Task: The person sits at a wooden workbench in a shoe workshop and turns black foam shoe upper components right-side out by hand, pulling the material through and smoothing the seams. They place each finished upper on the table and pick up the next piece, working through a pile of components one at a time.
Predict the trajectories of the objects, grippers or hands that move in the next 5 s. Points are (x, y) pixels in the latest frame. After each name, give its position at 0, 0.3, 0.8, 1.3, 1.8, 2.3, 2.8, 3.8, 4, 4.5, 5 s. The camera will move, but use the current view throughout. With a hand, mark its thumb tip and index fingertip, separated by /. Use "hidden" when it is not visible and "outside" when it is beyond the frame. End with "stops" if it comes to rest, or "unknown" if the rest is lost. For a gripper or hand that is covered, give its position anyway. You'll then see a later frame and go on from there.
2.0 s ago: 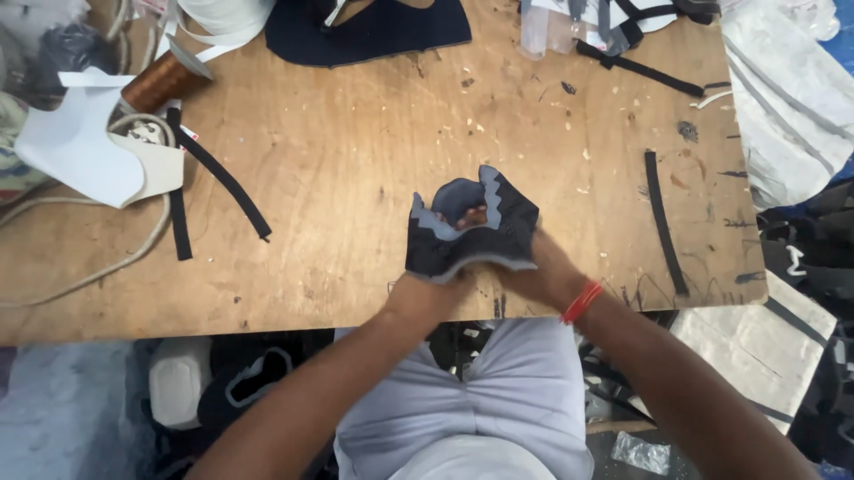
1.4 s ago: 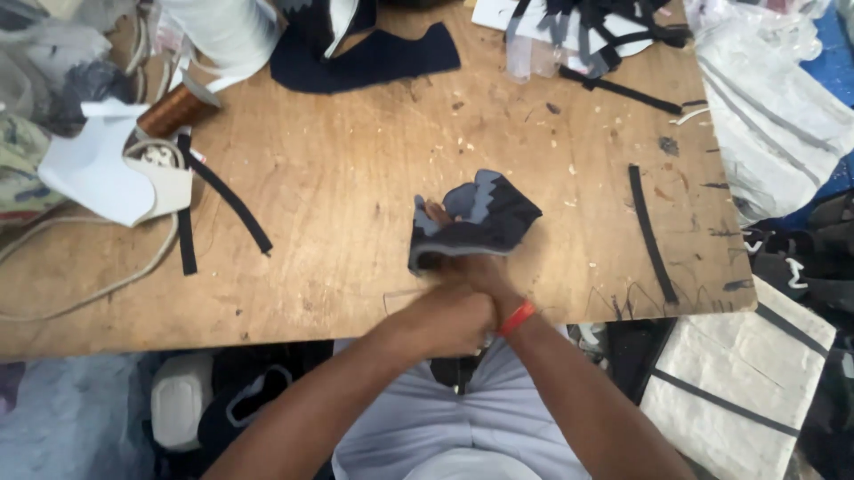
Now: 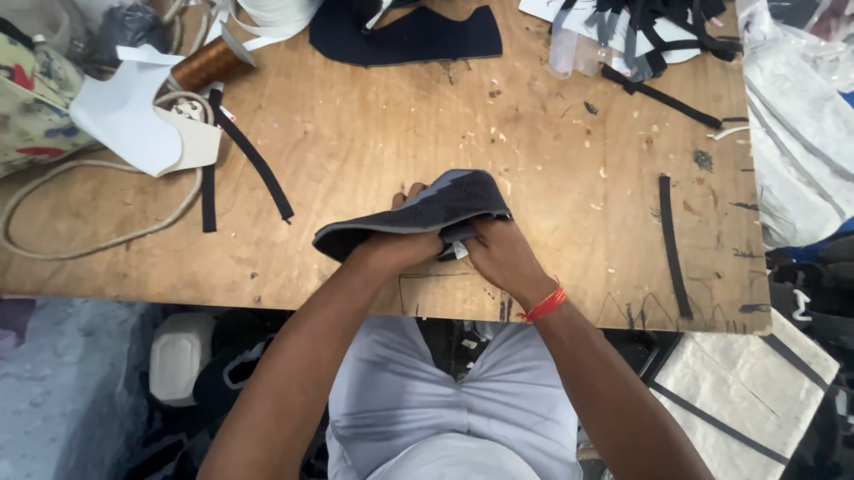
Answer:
black and grey shoe upper: (420, 216) (416, 216) (411, 212) (420, 222) (415, 249) (389, 238) (449, 224) (480, 213) stops
left hand: (423, 224)/(431, 202) (442, 231)/(451, 202) (435, 204)/(430, 187) (427, 237)/(435, 203) (431, 273)/(435, 233) (432, 296)/(440, 261) (447, 254)/(429, 217) (441, 218)/(438, 207) (435, 227)/(429, 209) (433, 231)/(433, 171) (440, 231)/(432, 222)
right hand: (469, 236)/(460, 225) (464, 229)/(461, 222) (465, 229)/(462, 221) (444, 263)/(448, 245) (440, 292)/(436, 265) (410, 258)/(415, 224) (450, 310)/(433, 296) (472, 225)/(465, 205) (475, 213)/(467, 194) (478, 226)/(461, 195) (470, 222)/(466, 199)

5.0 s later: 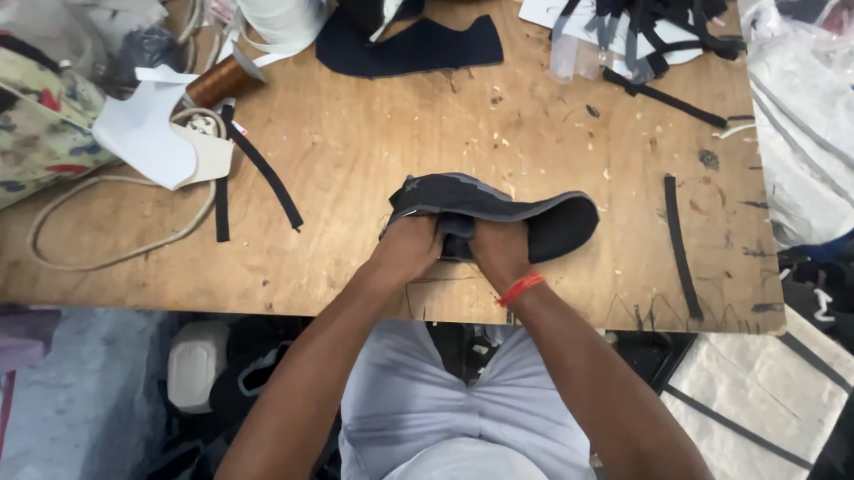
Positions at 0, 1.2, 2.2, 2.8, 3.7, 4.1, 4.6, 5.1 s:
black and grey shoe upper: (487, 213) (489, 214) (492, 229) (489, 245) hidden hidden hidden hidden
black and grey shoe upper with white lining: (374, 16) hidden hidden hidden outside (530, 308) (449, 246) (447, 207)
left hand: (443, 231)/(435, 223) (457, 274)/(458, 235) (473, 319)/(472, 260) (416, 231)/(453, 195) (377, 124)/(412, 42) (468, 309)/(464, 241) (438, 124)/(428, 120) (472, 257)/(462, 208)
right hand: (472, 222)/(468, 200) (494, 239)/(464, 224) (474, 257)/(461, 232) (459, 301)/(444, 281) (520, 261)/(553, 229) (561, 270)/(549, 235) (518, 220)/(493, 188) (454, 277)/(464, 281)

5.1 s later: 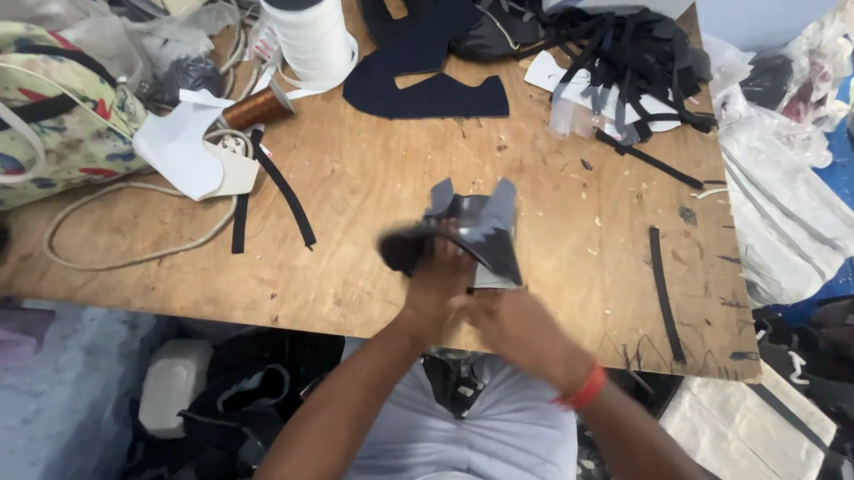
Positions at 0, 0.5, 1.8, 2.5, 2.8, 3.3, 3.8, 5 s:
black and grey shoe upper with white lining: (460, 240) (489, 229) (501, 209) (490, 259) (496, 252) (459, 224) (455, 233) (480, 268)
left hand: (476, 293)/(469, 246) (457, 270)/(462, 262) (480, 277)/(473, 256) (506, 277)/(509, 247) (501, 283)/(506, 252) (442, 267)/(449, 240) (446, 302)/(451, 254) (476, 305)/(460, 267)
right hand: (462, 306)/(470, 312) (495, 258)/(490, 230) (478, 220)/(484, 206) (486, 272)/(477, 243) (485, 282)/(481, 264) (489, 275)/(482, 269) (484, 271)/(473, 246) (491, 299)/(478, 250)

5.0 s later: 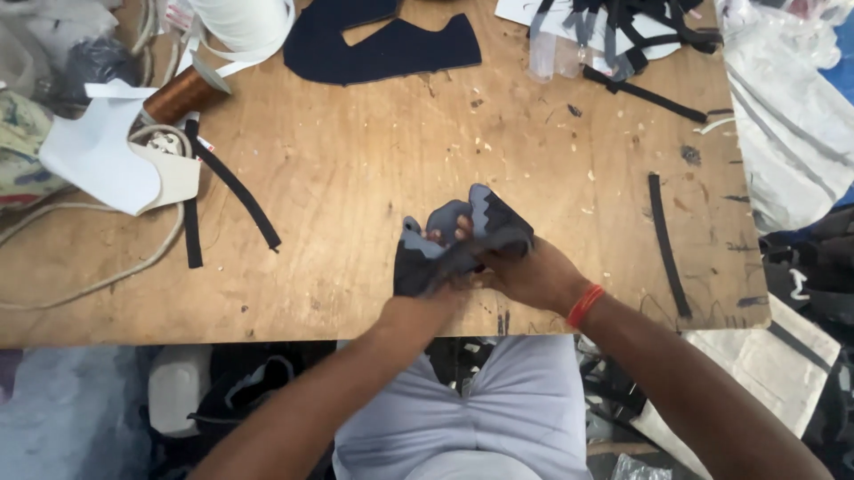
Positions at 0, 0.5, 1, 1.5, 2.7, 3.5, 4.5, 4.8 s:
black and grey shoe upper with white lining: (462, 248) (463, 231) (482, 213) (398, 226) (399, 218) (407, 253) (394, 245) (374, 262)
left hand: (461, 285)/(441, 244) (433, 298)/(435, 295) (517, 282)/(512, 274) (416, 242)/(416, 217) (419, 228)/(425, 219) (415, 264)/(414, 238) (420, 308)/(419, 290) (437, 307)/(443, 258)
right hand: (475, 285)/(456, 233) (477, 257)/(456, 241) (444, 263)/(445, 234) (443, 224)/(445, 218) (454, 256)/(440, 239) (422, 304)/(436, 263) (411, 293)/(401, 267) (414, 237)/(399, 216)

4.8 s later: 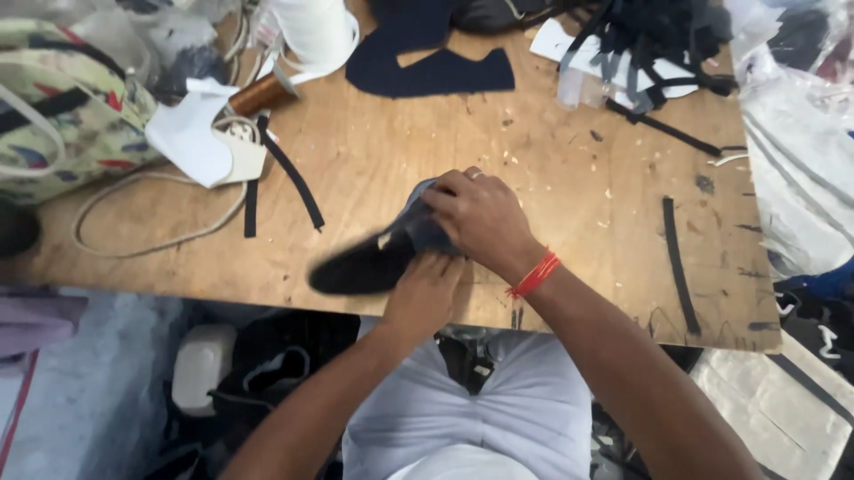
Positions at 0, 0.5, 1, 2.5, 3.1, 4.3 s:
black and grey shoe upper with white lining: (400, 243) (473, 250) (509, 231) (510, 229) (500, 228) (415, 217)
left hand: (452, 295)/(460, 251) (481, 279)/(475, 245) (488, 255)/(478, 226) (476, 261)/(465, 252) (502, 292)/(481, 235) (366, 228)/(365, 207)
right hand: (437, 217)/(426, 199) (477, 352)/(464, 354) (498, 246)/(490, 233) (510, 232)/(504, 218) (509, 278)/(486, 260) (441, 259)/(428, 240)

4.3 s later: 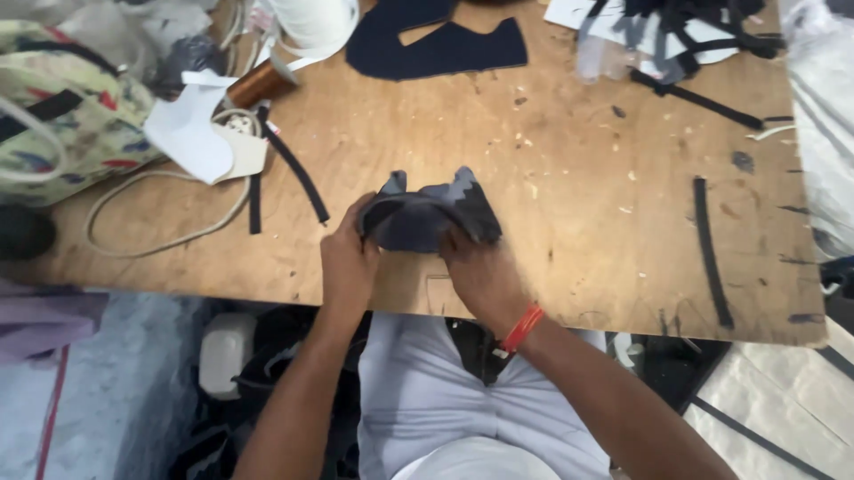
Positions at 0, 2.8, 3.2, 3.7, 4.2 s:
black shoe upper with white heel padding: hidden (407, 133) (407, 56) stops
black and grey shoe upper with white patch: hidden hidden (612, 111) (572, 95) (594, 44)
black shoe upper with grey lining: hidden hidden (708, 133) (666, 136) (666, 136)
left hand: (375, 230)/(374, 208) (362, 161)/(361, 151) (419, 101)/(385, 69) (633, 228)/(685, 208) (556, 116)/(563, 91)

